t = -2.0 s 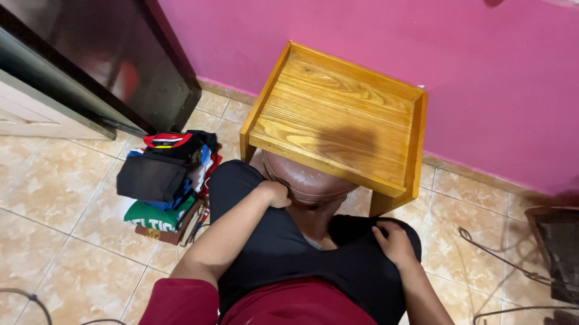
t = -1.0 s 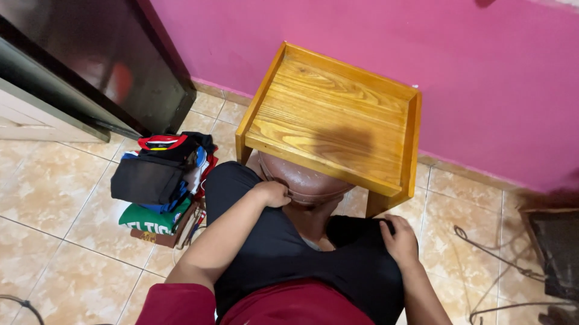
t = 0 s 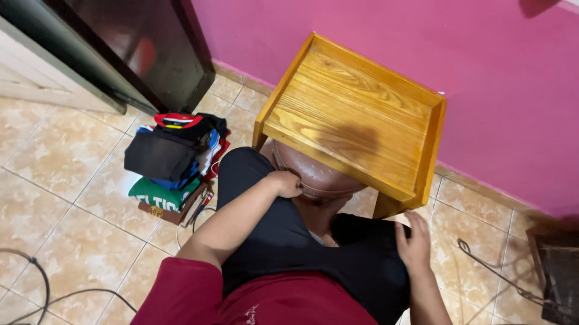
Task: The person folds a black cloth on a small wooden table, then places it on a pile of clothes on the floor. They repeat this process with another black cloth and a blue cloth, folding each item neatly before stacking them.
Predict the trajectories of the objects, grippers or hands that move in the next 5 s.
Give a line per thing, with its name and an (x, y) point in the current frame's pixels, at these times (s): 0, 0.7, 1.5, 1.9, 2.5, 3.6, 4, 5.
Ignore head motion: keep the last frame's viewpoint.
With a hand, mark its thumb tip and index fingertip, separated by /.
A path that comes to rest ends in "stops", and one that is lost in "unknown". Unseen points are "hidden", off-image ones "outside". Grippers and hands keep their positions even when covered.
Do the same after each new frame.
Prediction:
left hand: (303, 192)/(298, 183) (254, 157)/(253, 150) (252, 155)/(250, 148) stops
right hand: (399, 223)/(405, 211) (397, 228)/(396, 223) (403, 217)/(399, 213) (395, 219)/(405, 202) (396, 216)/(391, 212) (378, 226)/(376, 222) (371, 244)/(371, 237) (375, 243)/(376, 240)

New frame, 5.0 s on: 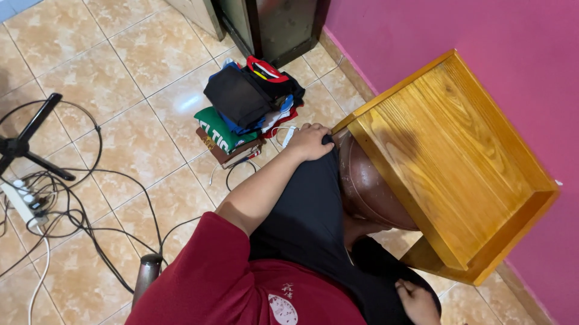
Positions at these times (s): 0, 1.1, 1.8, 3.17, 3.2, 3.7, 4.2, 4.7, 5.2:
black folded pants: (236, 96) (236, 96) (237, 96) (234, 95) (234, 94) (259, 73) (517, 154) (526, 293) (426, 232)
left hand: (333, 144)/(331, 132) (298, 127)/(297, 138) (235, 117)/(230, 122) (240, 106)/(236, 114) (239, 105)/(236, 113) (257, 82)/(253, 78) (402, 198)/(420, 170) (412, 216)/(420, 189) (401, 203)/(408, 221)
right hand: (399, 284)/(399, 281) (428, 270)/(426, 263) (398, 289)/(399, 285) (400, 266)/(401, 263) (396, 267)/(396, 265) (389, 288)/(393, 284) (484, 244)/(453, 211) (502, 285)/(487, 238) (397, 232)/(436, 219)

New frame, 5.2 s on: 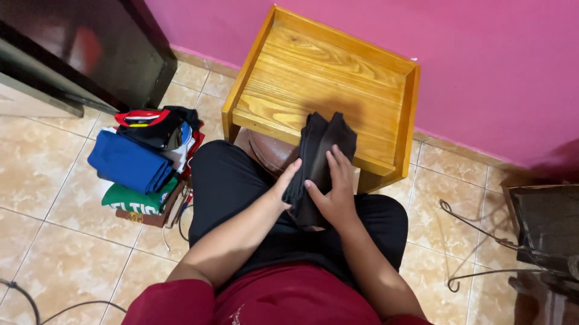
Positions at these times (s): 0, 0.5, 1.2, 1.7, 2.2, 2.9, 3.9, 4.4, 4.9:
black folded pants: (319, 167) (316, 165) (329, 139) (321, 143) (324, 142) (340, 144) (350, 121) (349, 113) (349, 104)
left hand: (302, 154)/(321, 163) (312, 162)/(313, 146) (259, 114)/(276, 115) (277, 133)/(266, 119) (271, 125)/(272, 118) (285, 137)/(281, 121) (283, 107)/(272, 93) (287, 91)/(278, 72) (357, 118)/(356, 100)
right hand: (308, 181)/(328, 150) (327, 181)/(329, 146) (393, 157)/(403, 133) (331, 165)/(342, 145) (317, 141)/(314, 129) (387, 177)/(393, 178) (438, 183)/(431, 188) (428, 155)/(396, 154) (439, 142)/(424, 139)

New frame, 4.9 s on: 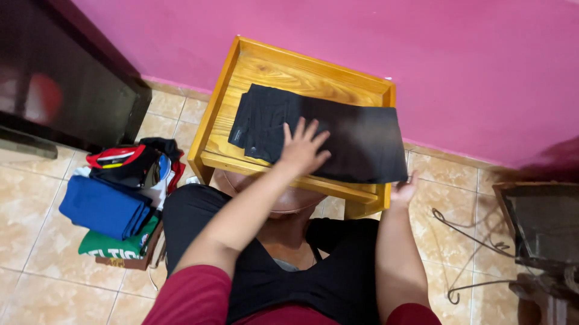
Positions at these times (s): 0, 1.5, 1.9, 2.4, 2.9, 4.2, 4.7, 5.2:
black folded pants: (321, 135) (297, 133) (294, 131) (292, 131) (294, 132) (281, 170) (280, 162) (283, 156)
left hand: (328, 155)/(326, 135) (275, 119)/(265, 106) (254, 121)/(255, 102) (252, 121)/(253, 105) (279, 128)/(276, 111) (251, 177)/(249, 155) (245, 150)/(238, 136) (279, 151)/(282, 134)
right hand: (419, 168)/(403, 164) (252, 168)/(255, 140) (340, 152)/(346, 155) (338, 150)/(347, 146) (337, 137)/(351, 135) (318, 187)/(323, 176) (319, 151)/(332, 130) (279, 163)/(279, 146)

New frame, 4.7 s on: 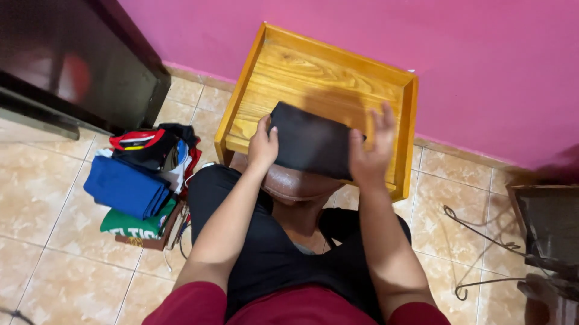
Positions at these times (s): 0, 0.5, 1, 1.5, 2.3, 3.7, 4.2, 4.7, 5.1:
black folded pants: (312, 142) (313, 137) (313, 140) (312, 145) (293, 161) (311, 157) (332, 167) (342, 177) (342, 180)
left hand: (275, 130)/(269, 116) (311, 131)/(314, 115) (308, 124)/(299, 108) (293, 136)/(282, 117) (271, 156)/(267, 157) (275, 149)/(274, 152) (301, 168)/(297, 166) (316, 187)/(311, 178) (301, 166)/(293, 166)
right hand: (356, 129)/(371, 109) (307, 144)/(308, 128) (334, 135)/(354, 125) (332, 151)/(338, 149) (300, 182)/(302, 180) (321, 166)/(329, 146) (363, 187)/(368, 186) (345, 184)/(339, 184) (342, 193)/(347, 186)

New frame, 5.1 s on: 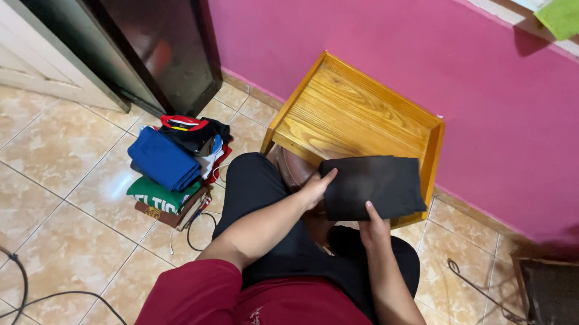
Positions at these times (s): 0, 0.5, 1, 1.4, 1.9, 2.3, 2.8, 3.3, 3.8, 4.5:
black folded pants: (373, 187) (357, 188) (354, 185) (356, 184) (359, 187) (370, 176) (326, 169) (205, 130) (199, 206) (211, 211)
left hand: (344, 162)/(330, 168) (329, 162)/(320, 167) (338, 154)/(324, 162) (316, 152)/(324, 170) (321, 158)/(324, 176) (315, 150)/(333, 158) (313, 162)/(307, 166) (185, 127)/(168, 143) (186, 196)/(180, 209) (210, 216)/(205, 219)
right hand: (369, 200)/(374, 196) (359, 199)/(353, 201) (380, 201)/(381, 199) (373, 209)/(390, 199) (358, 199)/(354, 198) (374, 189)/(367, 185) (319, 199)/(311, 193) (323, 202)/(316, 196) (317, 203)/(312, 200) (301, 202)/(293, 205)

